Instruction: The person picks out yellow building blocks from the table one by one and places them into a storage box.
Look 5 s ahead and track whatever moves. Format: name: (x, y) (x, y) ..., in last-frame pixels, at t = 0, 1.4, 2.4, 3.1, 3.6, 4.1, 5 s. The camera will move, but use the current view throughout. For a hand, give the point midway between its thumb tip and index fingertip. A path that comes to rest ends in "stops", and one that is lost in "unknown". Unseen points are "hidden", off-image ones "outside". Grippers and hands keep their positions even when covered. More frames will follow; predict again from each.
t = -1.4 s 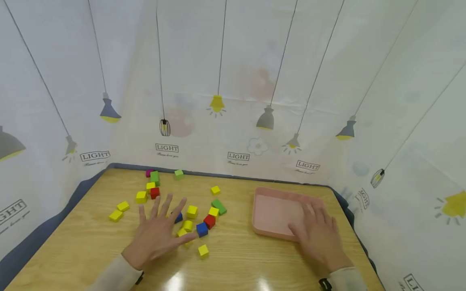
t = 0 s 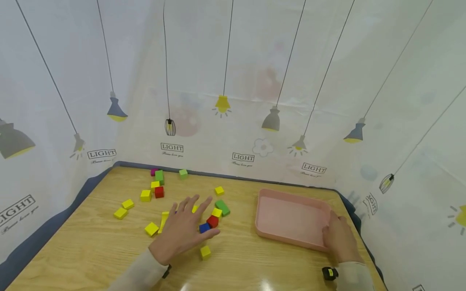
yellow cube block: (195, 209) (197, 210) (207, 204) (251, 213) (266, 225) (265, 228) (265, 228)
left hand: (217, 210) (204, 208) (215, 203) (255, 212) (269, 223) (267, 221) (182, 187)

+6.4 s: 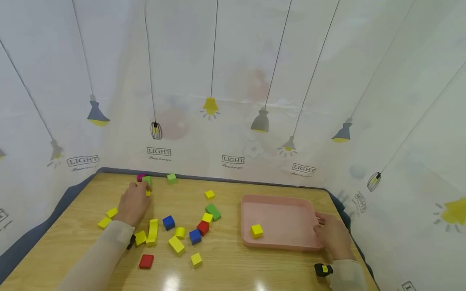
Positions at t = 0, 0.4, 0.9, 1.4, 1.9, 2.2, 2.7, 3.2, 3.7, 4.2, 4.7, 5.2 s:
yellow cube block: (148, 193) (148, 191) (153, 190) (176, 192) (207, 193) (229, 197) (250, 205) (253, 208) (252, 212) stops
left hand: (155, 191) (155, 188) (161, 188) (182, 190) (214, 193) (232, 197) (253, 203) (256, 204) (251, 199) (234, 190) (225, 192) (219, 195)

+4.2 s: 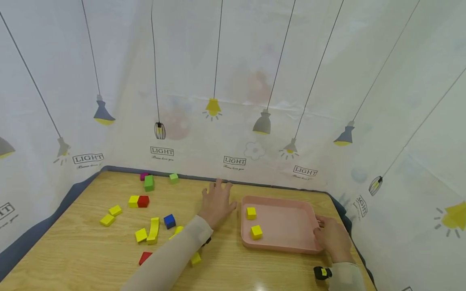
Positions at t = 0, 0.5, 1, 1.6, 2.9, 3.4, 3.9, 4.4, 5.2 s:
flat yellow block: hidden hidden hidden hidden (235, 207) (247, 228) (250, 232) (271, 236) (270, 239)
left hand: (235, 191) (226, 193) (220, 195) (218, 196) (237, 206) (253, 226) (255, 231) (274, 234) (263, 225)

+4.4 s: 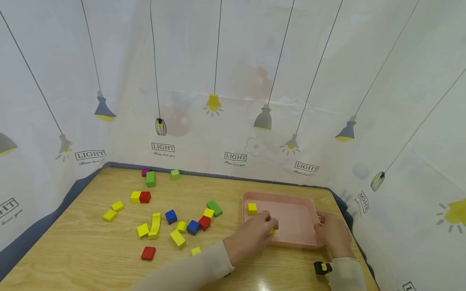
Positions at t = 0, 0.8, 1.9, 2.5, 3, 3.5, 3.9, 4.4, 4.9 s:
yellow cube block: (209, 213) (209, 213) (212, 215) (212, 214) (213, 211) (223, 208) (233, 207) (255, 209) (271, 217)
left hand: (274, 230) (264, 221) (216, 211) (216, 211) (217, 209) (226, 205) (236, 204) (257, 208) (270, 213)

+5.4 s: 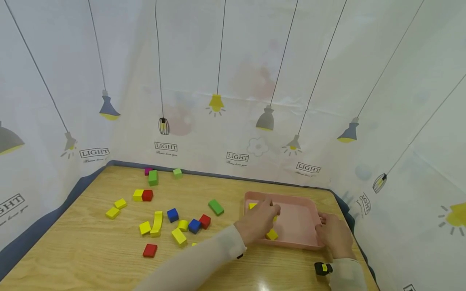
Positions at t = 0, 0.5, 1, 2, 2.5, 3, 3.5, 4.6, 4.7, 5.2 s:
yellow cube block: (194, 245) (194, 245) (194, 245) (194, 245) (195, 247) (196, 248) (197, 248) (208, 244) (211, 243) (222, 235)
left hand: (274, 215) (271, 213) (261, 213) (215, 227) (205, 244) (203, 247) (205, 248) (215, 243) (218, 241) (228, 234)

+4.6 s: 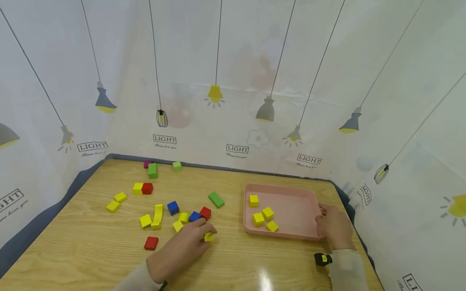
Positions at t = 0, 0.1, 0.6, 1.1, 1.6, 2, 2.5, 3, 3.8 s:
yellow cube block: (209, 237) (211, 236) (222, 228) (234, 222) (244, 218) (247, 217) stops
left hand: (216, 236) (218, 234) (229, 226) (239, 221) (249, 217) (252, 216) (254, 216) (254, 217) (247, 217)

